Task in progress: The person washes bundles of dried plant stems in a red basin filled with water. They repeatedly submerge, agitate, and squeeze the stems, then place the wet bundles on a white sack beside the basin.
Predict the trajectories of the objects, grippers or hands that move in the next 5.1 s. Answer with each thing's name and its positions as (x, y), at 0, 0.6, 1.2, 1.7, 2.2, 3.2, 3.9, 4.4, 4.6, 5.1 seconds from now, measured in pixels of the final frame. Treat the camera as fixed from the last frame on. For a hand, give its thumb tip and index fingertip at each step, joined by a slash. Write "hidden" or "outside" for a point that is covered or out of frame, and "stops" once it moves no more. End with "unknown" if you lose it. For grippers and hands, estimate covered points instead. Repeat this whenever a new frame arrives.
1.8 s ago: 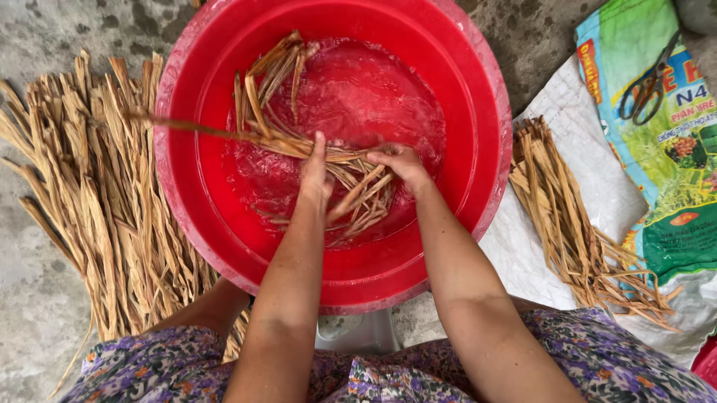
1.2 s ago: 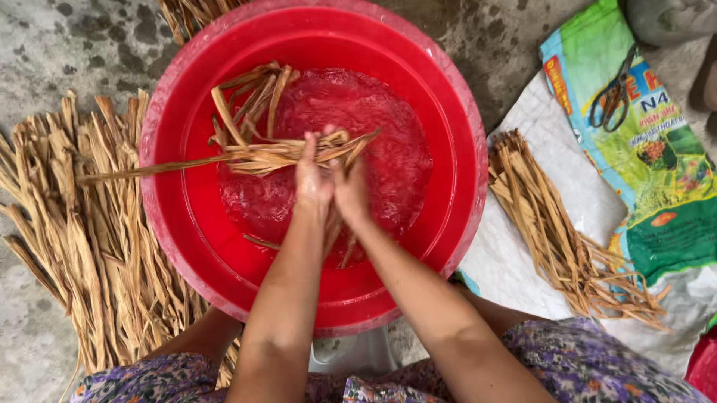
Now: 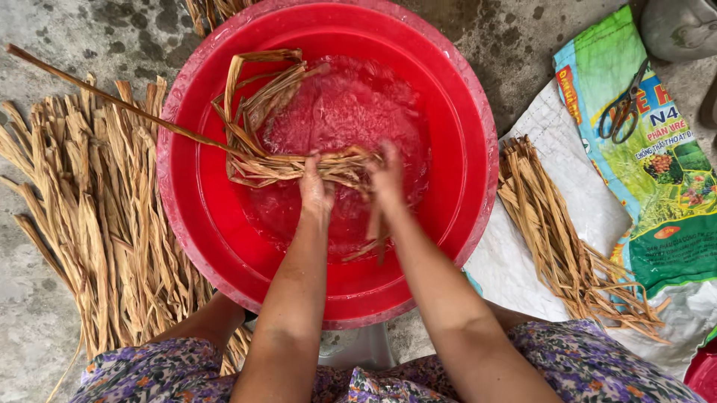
bundle of wet tan plant stems: (308, 167) (296, 161) (295, 158) (300, 173) (309, 162) (302, 169) (306, 165) (325, 169) (310, 166) (331, 174)
left hand: (316, 154)/(318, 148) (322, 166)/(339, 148) (302, 133)/(310, 122) (318, 157)/(329, 155) (333, 143)/(350, 145) (313, 158)/(325, 163) (335, 148)/(346, 144) (356, 157)/(354, 161) (332, 157)/(337, 156) (352, 176)/(360, 178)
right hand: (361, 161)/(380, 139) (315, 177)/(321, 152) (334, 182)/(334, 181) (347, 157)/(346, 157) (350, 150)/(353, 125) (375, 163)/(383, 153) (338, 163)/(332, 148) (400, 149)/(408, 140) (345, 173)/(349, 157) (375, 164)/(388, 149)

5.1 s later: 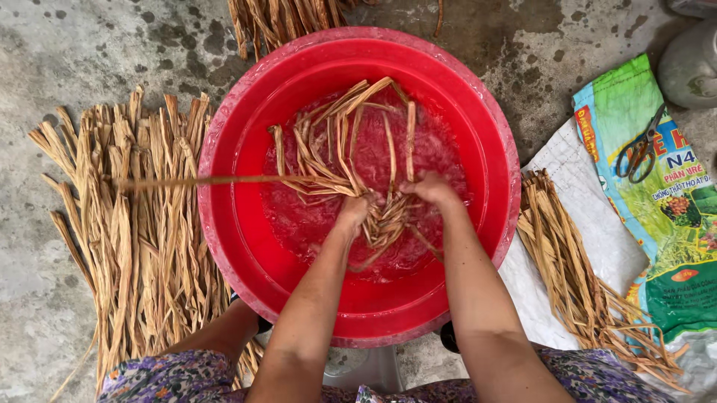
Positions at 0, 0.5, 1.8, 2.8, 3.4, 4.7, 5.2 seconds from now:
bundle of wet tan plant stems: (353, 190) (368, 189) (380, 179) (341, 161) (344, 202) (393, 196) (382, 186)
left hand: (372, 194)/(379, 196) (411, 261)/(398, 245) (374, 166)/(381, 170) (344, 146)/(353, 133) (350, 197)/(342, 183) (370, 199)/(365, 200) (350, 176)/(357, 169)
right hand: (397, 184)/(409, 171) (352, 196)/(385, 163) (390, 159)/(391, 164) (340, 165)/(348, 143) (373, 184)/(390, 164) (381, 173)/(396, 178) (372, 174)/(370, 171)

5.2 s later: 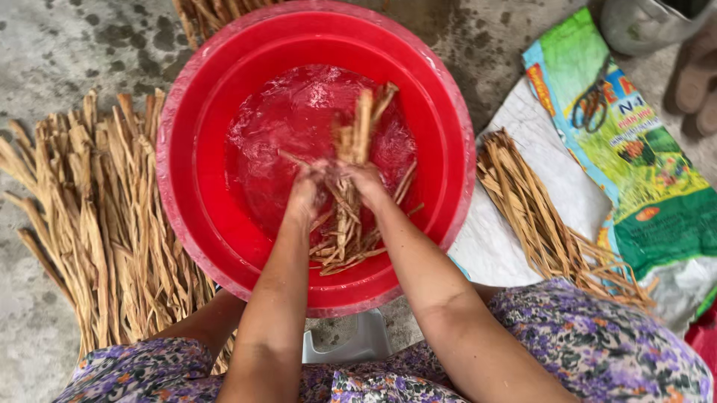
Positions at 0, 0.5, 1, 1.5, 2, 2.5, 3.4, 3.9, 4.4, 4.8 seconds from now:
bundle of wet tan plant stems: (352, 179) (374, 131) (397, 189) (385, 194) (388, 235) (387, 258) (356, 272) (378, 279) (373, 276) (378, 264)
left hand: (319, 174)/(325, 166) (360, 148)/(326, 67) (429, 220)/(417, 135) (439, 236)/(433, 163) (458, 255)/(446, 138) (441, 281)/(446, 164) (438, 271)/(441, 136) (436, 304)/(456, 190) (418, 266)/(435, 194) (429, 279)/(432, 202)
right hand: (340, 168)/(338, 166) (360, 116)/(350, 95) (589, 164)/outside unknown

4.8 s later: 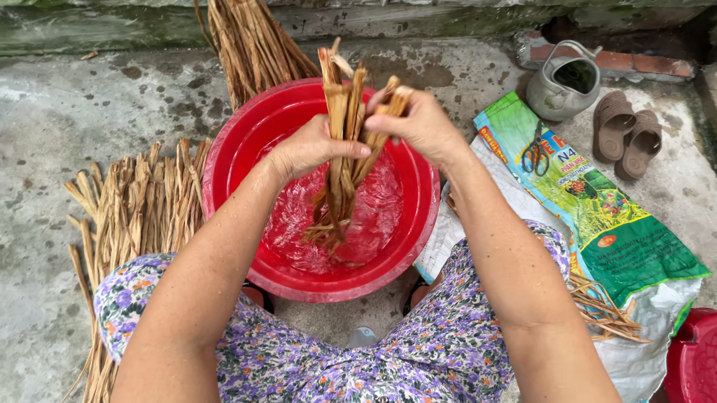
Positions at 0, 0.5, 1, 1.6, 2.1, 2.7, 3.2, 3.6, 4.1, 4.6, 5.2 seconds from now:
bundle of wet tan plant stems: (350, 157) (352, 159) (358, 156) (355, 154) (355, 149) (354, 146) (373, 138) (387, 119) (369, 127) (413, 136) (385, 125)
left hand: (369, 153)/(371, 134) (358, 149)/(370, 127) (356, 154)/(367, 135) (355, 146)/(355, 118) (348, 114)/(349, 107) (350, 81)/(347, 72) (277, 55)/(288, 50) (204, 19)/(208, 17) (373, 91)/(379, 75) (216, 60)/(217, 64) (395, 98)/(393, 57)
right hand: (370, 123)/(373, 112) (375, 116)/(378, 105) (375, 112)/(376, 86) (372, 113)/(375, 94) (382, 103)/(388, 95) (363, 113)/(366, 102) (426, 81)/(425, 77) (463, 57)/(464, 53) (393, 80)/(401, 65) (501, 46)/(505, 51) (381, 85)/(389, 64)

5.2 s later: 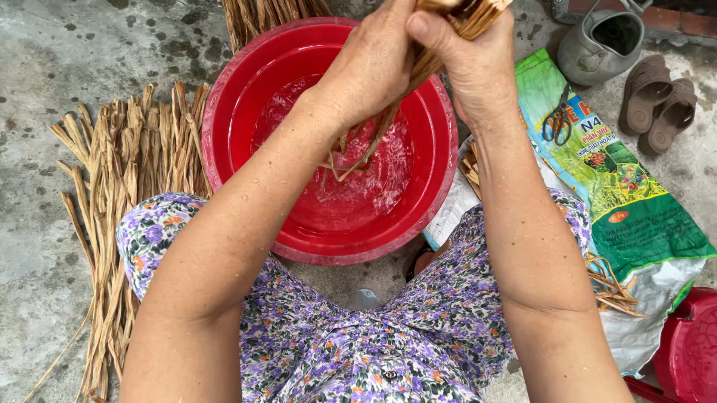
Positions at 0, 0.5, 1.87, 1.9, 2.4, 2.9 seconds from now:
bundle of wet tan plant stems: (409, 78) (455, 84) (460, 102) (472, 97) (391, 93) (381, 131)
left hand: (422, 47)/outside (375, 42)/(363, 15) (316, 113)/(309, 118) (305, 117)/(296, 122) (350, 98)/(349, 101) (354, 138)/(346, 123)
right hand: (414, 26)/(424, 1) outside (485, 70)/(493, 60) (499, 65)/(509, 55) (392, 84)/(394, 59) (396, 115)/(403, 108)

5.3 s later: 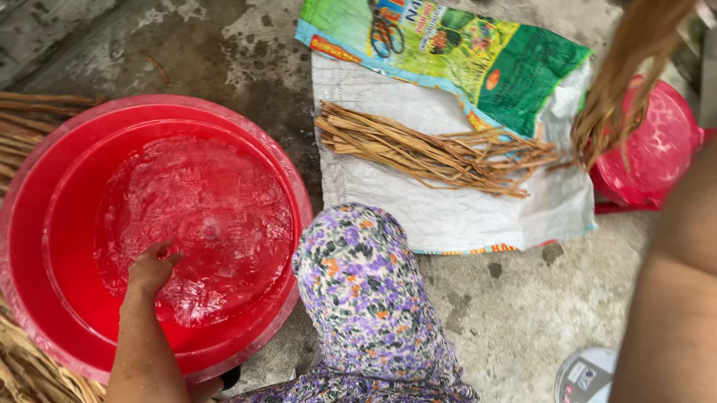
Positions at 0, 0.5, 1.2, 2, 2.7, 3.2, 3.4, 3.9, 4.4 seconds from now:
bundle of wet tan plant stems: hidden (438, 143) (374, 131) stops
bundle of dry pale plant stems: hidden hidden hidden (85, 395) (63, 396) outside outside outside outside
left hand: (183, 253)/(170, 240) (181, 261)/(168, 249) outside (155, 343)/(89, 377) (89, 402)/outside outside outside outside outside

